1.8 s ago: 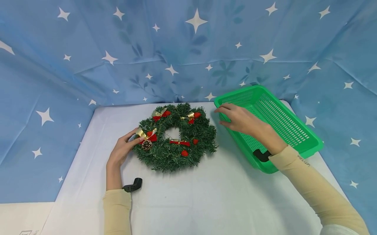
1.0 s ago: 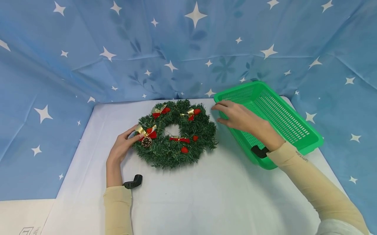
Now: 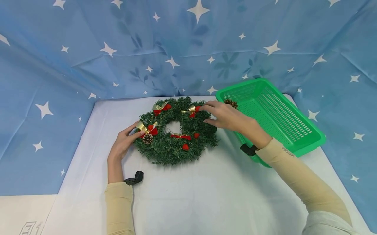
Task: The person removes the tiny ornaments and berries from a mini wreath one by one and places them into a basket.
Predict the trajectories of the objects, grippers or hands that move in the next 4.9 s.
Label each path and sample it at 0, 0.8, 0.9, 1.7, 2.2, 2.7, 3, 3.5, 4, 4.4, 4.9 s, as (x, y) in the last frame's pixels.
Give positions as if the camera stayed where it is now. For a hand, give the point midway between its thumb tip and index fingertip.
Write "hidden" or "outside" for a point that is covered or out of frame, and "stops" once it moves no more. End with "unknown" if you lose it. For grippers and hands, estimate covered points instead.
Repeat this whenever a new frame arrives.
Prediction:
right hand: (205, 117) (195, 121) (193, 122) (177, 127) (170, 130) (163, 132) (160, 134) (153, 137) (149, 139) stops

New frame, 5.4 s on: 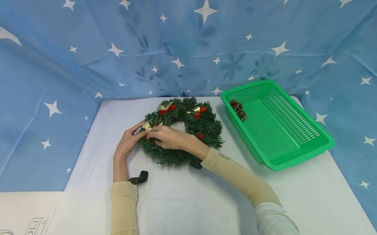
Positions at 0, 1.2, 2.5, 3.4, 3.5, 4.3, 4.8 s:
small brown pinecone: (151, 140) (157, 137) (166, 133) (175, 129) (175, 128) (184, 124) (190, 121)
right hand: (153, 141) (157, 138) (165, 134) (174, 129) (176, 129) (185, 125) (192, 122)

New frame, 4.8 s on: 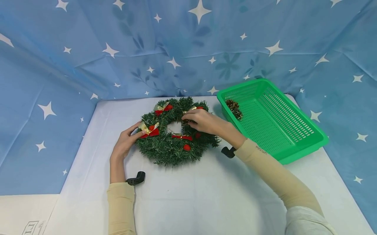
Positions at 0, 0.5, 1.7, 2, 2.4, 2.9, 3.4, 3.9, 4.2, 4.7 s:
small brown pinecone: (187, 121) (194, 118) (206, 112) (210, 109) (216, 107) (226, 104) (231, 104) (235, 106) (236, 108) (237, 114)
right hand: (188, 122) (195, 119) (207, 113) (211, 110) (218, 107) (227, 104) (234, 103) (238, 106) (238, 108) (238, 114)

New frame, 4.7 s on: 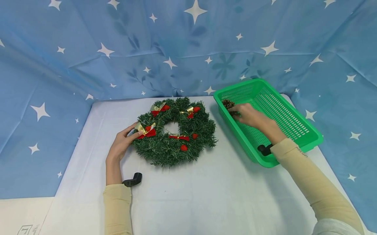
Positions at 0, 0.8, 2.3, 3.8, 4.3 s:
right hand: (235, 114) (238, 117) (235, 115) (227, 106) (220, 105)

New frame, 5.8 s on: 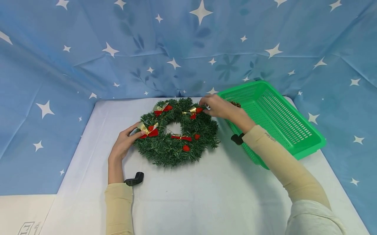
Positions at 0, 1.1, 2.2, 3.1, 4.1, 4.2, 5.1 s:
red berry ornament: (199, 110) (199, 109) (208, 104) (220, 101) (232, 104) (233, 105) (235, 112)
right hand: (204, 109) (200, 112) (208, 107) (220, 103) (234, 106) (235, 107) (236, 114)

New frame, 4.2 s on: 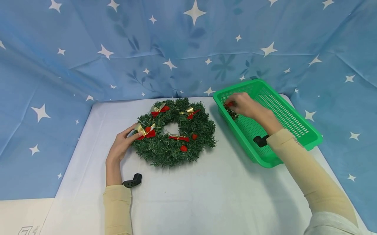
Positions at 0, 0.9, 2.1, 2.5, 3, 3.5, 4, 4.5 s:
red berry ornament: (229, 104) (232, 111) (232, 113) (231, 113) (231, 113) (231, 113) (231, 113) hidden
right hand: (231, 106) (233, 113) (234, 114) (234, 114) (234, 114) (233, 113) (233, 113) (228, 111)

